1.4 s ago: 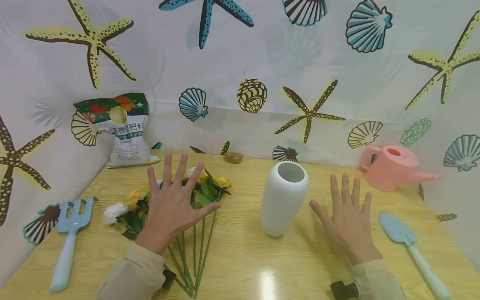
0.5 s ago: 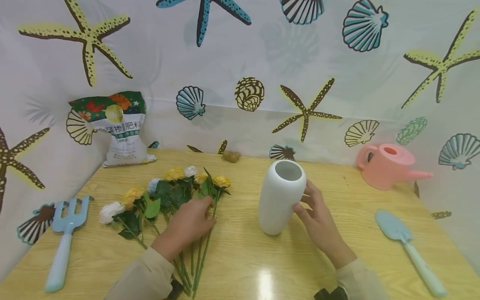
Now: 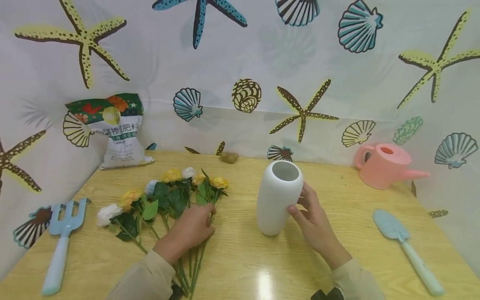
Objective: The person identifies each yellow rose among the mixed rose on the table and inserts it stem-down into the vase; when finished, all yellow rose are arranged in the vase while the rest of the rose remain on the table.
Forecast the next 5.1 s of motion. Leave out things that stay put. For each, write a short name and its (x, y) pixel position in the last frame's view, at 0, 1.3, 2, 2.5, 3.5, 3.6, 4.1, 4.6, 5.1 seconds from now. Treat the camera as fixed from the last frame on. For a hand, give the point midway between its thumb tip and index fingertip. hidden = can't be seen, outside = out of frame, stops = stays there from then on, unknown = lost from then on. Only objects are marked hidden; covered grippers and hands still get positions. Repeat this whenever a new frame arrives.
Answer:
yellow rose: (219, 184) (165, 82) (177, 98) (210, 95) (248, 104) (255, 107) (269, 121) (276, 132) (274, 154)
left hand: (211, 217) (206, 135) (222, 136) (245, 141) (260, 146) (261, 148) (263, 150) (262, 159) (250, 163)

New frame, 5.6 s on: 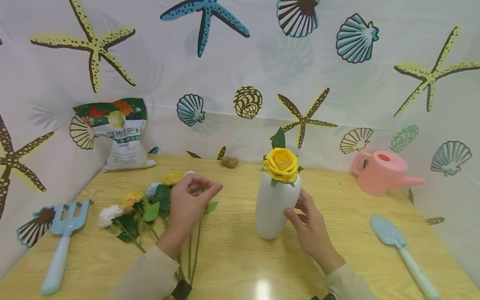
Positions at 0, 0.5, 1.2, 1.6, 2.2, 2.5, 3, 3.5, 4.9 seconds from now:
yellow rose: (203, 182) (203, 182) (202, 183) (206, 183) (219, 161) (212, 138) (175, 97) (164, 75) (253, 119)
left hand: (211, 183) (199, 209) (203, 213) (204, 212) (207, 194) (210, 178) (213, 142) (214, 121) (250, 154)

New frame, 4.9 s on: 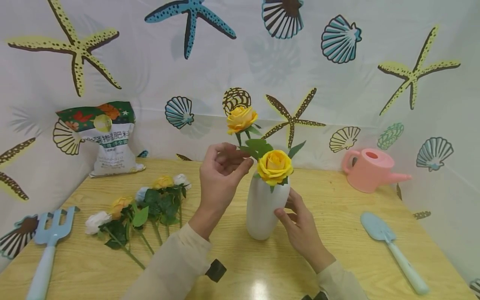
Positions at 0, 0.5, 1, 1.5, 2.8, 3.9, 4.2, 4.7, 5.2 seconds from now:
yellow rose: (241, 120) (270, 147) stops
yellow rose: (163, 182) (163, 182) (163, 182) (163, 182) (159, 179) (154, 94) (137, 66) (160, 74) (195, 90)
left hand: (238, 155) (243, 157) (224, 169) (176, 200) (168, 216) (197, 157) (202, 135) (217, 136) (235, 152)

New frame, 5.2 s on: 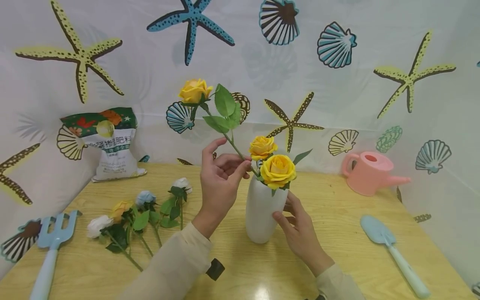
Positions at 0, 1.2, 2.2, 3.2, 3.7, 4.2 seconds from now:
yellow rose: (195, 92) (206, 105) (233, 115) (253, 140) stops
left hand: (233, 151) (234, 148) (241, 146) (248, 170) (215, 180) (159, 200)

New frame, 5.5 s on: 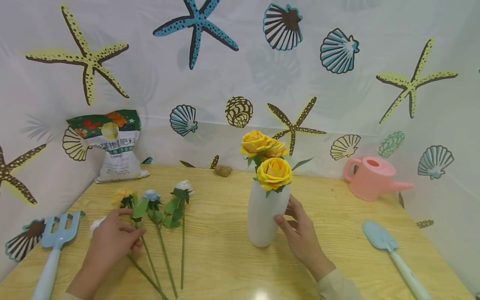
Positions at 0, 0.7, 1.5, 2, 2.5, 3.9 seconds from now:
yellow rose: (124, 198) (163, 120) (160, 62) (180, 69) (197, 108) (244, 142)
left hand: (139, 214) (176, 165) (203, 125) (219, 130) (234, 154) (243, 157)

